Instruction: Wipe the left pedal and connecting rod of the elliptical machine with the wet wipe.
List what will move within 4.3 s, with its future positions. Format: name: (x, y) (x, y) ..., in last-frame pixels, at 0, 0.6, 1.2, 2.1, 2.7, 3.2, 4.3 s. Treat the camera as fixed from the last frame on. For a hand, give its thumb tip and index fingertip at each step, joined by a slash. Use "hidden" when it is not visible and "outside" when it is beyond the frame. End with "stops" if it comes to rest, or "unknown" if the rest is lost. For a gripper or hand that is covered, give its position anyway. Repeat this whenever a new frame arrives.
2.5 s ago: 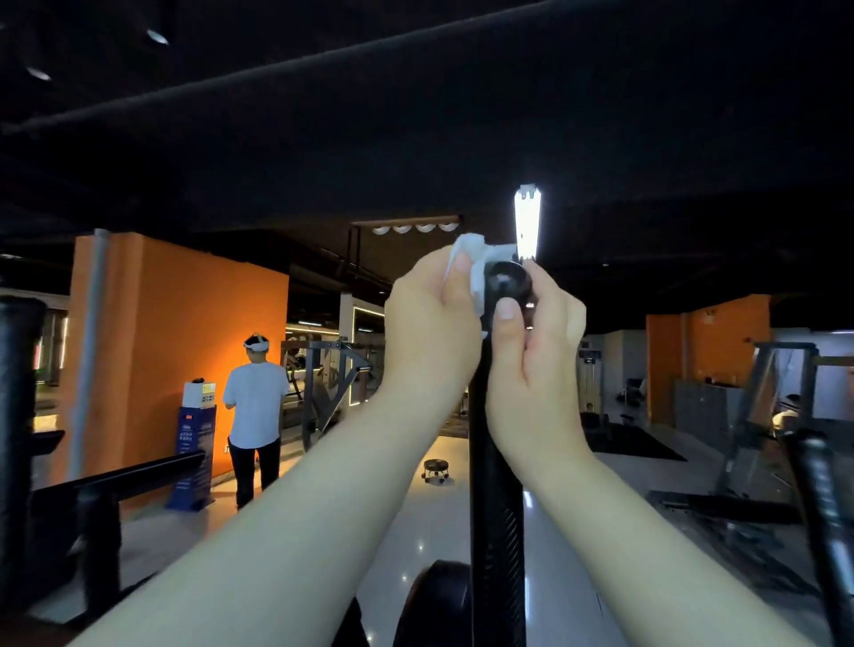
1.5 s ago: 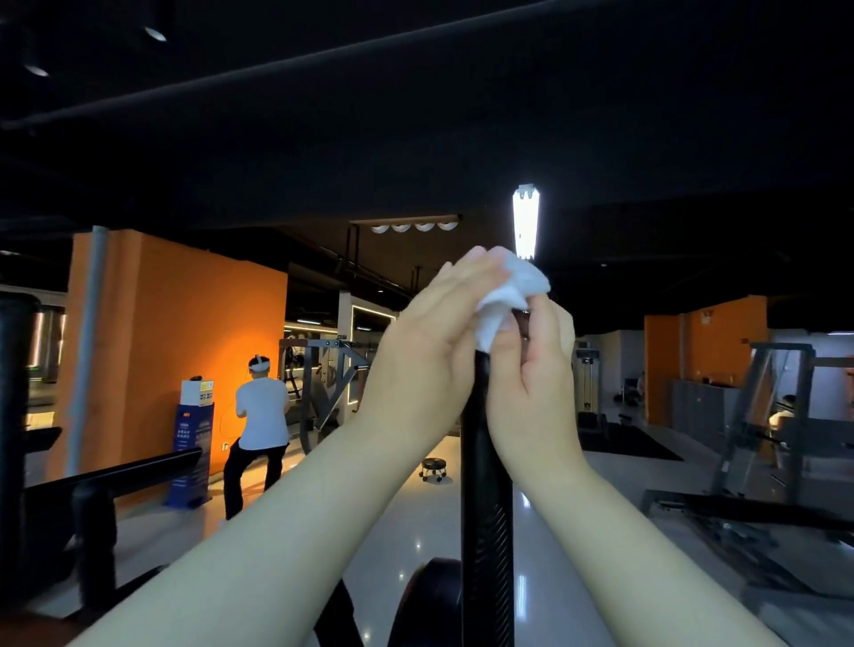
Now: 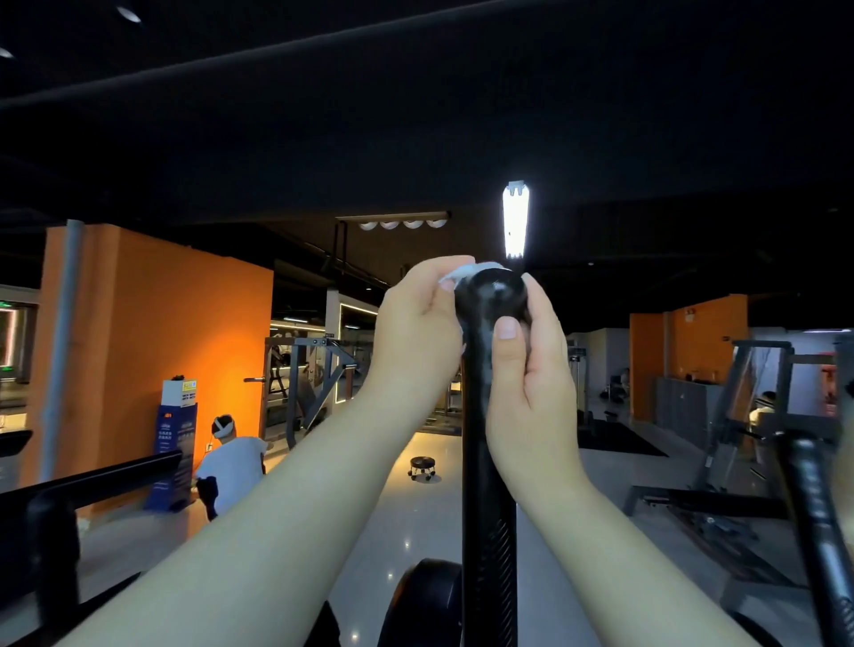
white wet wipe: (467, 272) (472, 289) (481, 317) (474, 352) (470, 337) (466, 341) (450, 298)
left hand: (450, 276)/(479, 256) (473, 337)/(465, 276) (476, 373)/(474, 317) (470, 408)/(466, 347) (463, 389)/(456, 326) (457, 403)/(452, 333) (441, 360)/(433, 275)
right hand: (512, 322)/(519, 274) (513, 328)/(523, 285) (515, 340)/(536, 295) (507, 346)/(536, 294) (505, 342)/(532, 289) (509, 331)/(528, 271) (505, 315)/(528, 234)

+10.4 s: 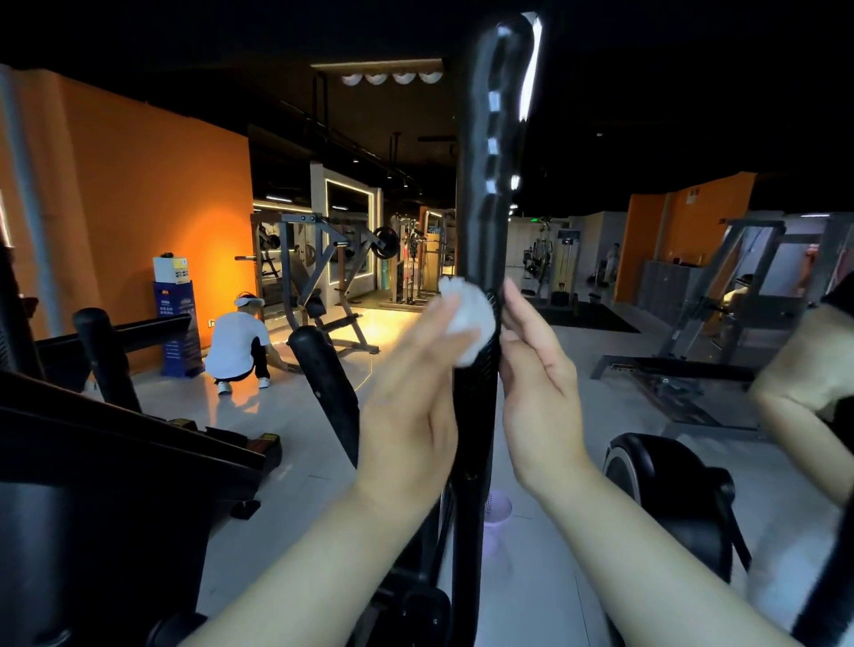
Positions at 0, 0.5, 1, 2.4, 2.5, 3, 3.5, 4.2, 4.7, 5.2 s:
white wet wipe: hidden hidden (531, 282) (487, 295) (493, 286) (491, 292) (478, 322) (497, 284) (490, 302) (506, 294)

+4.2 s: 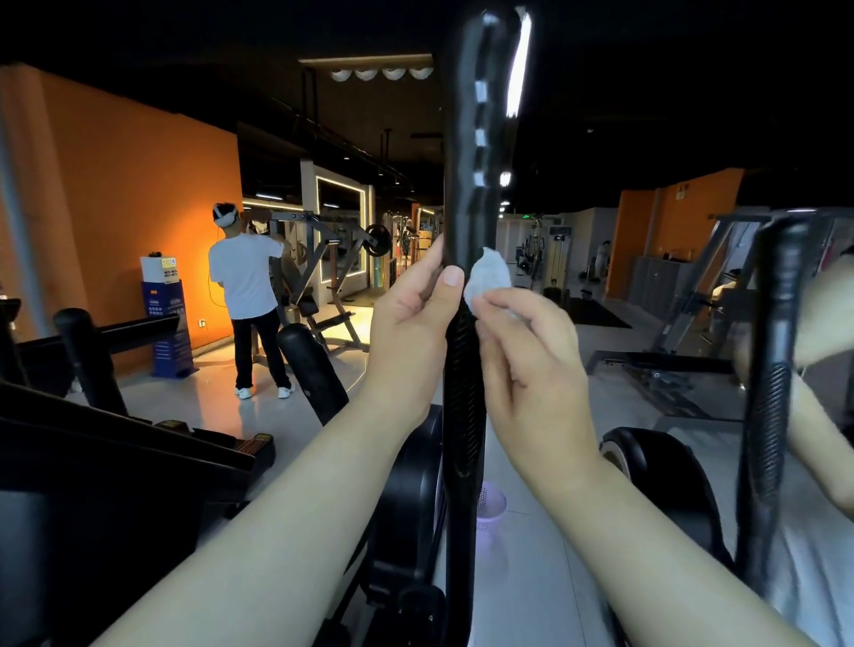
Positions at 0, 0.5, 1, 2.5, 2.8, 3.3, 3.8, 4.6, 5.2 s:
white wet wipe: (487, 279) (480, 298) (496, 289) (467, 310) (528, 291) (480, 299) (464, 330) (491, 310) (466, 335)
left hand: (453, 279)/(456, 238) (448, 277)/(444, 240) (448, 281)/(453, 244) (444, 302)/(443, 260) (449, 295)/(452, 252) (445, 299)/(447, 264) (446, 303)/(446, 264) (444, 307)/(446, 282) (447, 311)/(445, 276)
right hand: (489, 331)/(480, 299) (494, 338)/(481, 300) (506, 318)/(502, 271) (479, 353)/(461, 330) (539, 309)/(519, 293) (499, 327)/(481, 312) (475, 367)/(459, 337) (512, 336)/(491, 324) (475, 361)/(463, 347)

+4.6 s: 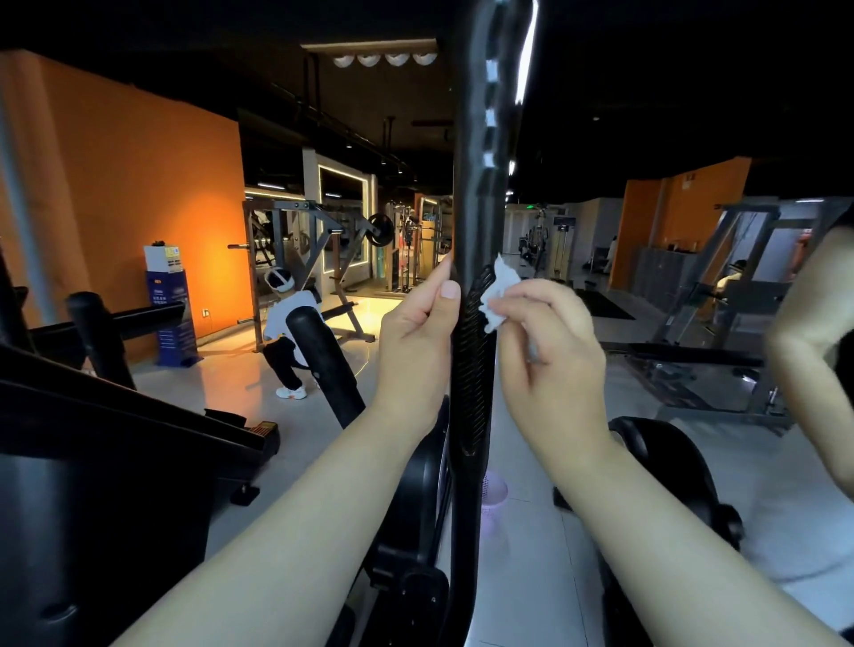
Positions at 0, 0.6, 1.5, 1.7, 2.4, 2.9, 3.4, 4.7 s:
white wet wipe: (498, 292) (473, 317) (477, 311) (484, 305) (470, 322) (513, 295) (466, 324) (468, 327)
left hand: (451, 290)/(453, 265) (454, 293)/(452, 259) (453, 292)/(453, 263) (453, 297)/(448, 270) (454, 308)/(455, 275) (456, 306)/(463, 270) (450, 319)/(455, 284) (440, 324)/(447, 295)
right hand: (519, 318)/(497, 306) (482, 342)/(470, 329) (480, 345)/(462, 330) (516, 320)/(491, 315) (501, 343)/(478, 324) (543, 325)/(518, 303) (483, 357)/(461, 339) (483, 355)/(469, 337)

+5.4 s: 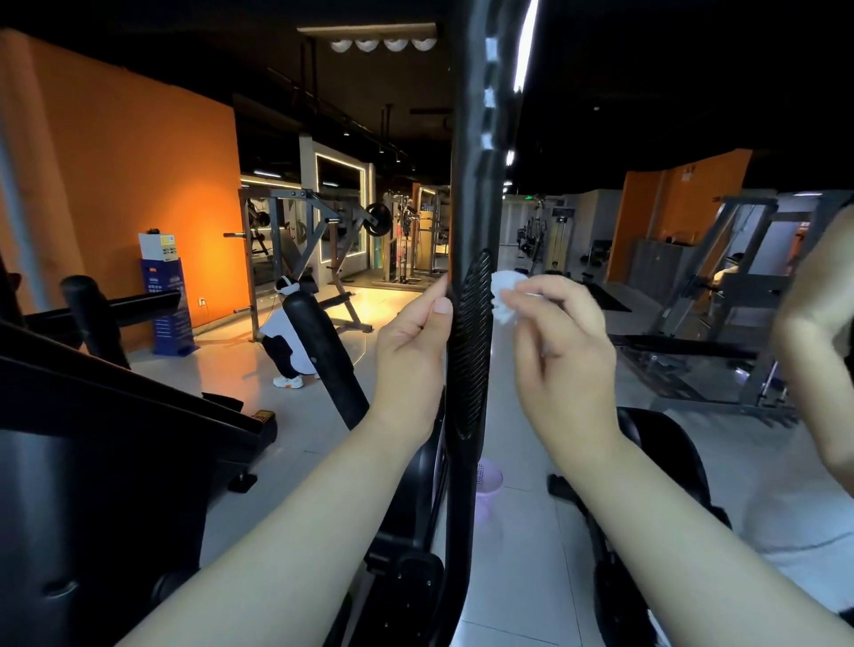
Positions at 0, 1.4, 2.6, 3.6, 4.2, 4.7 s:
white wet wipe: (506, 293) (494, 313) (478, 346) (477, 328) (482, 328) (464, 326)
right hand: (531, 318)/(509, 295) (519, 326)/(500, 310) (473, 377)/(457, 330) (482, 343)/(481, 303) (497, 348)/(487, 305) (477, 353)/(465, 320)

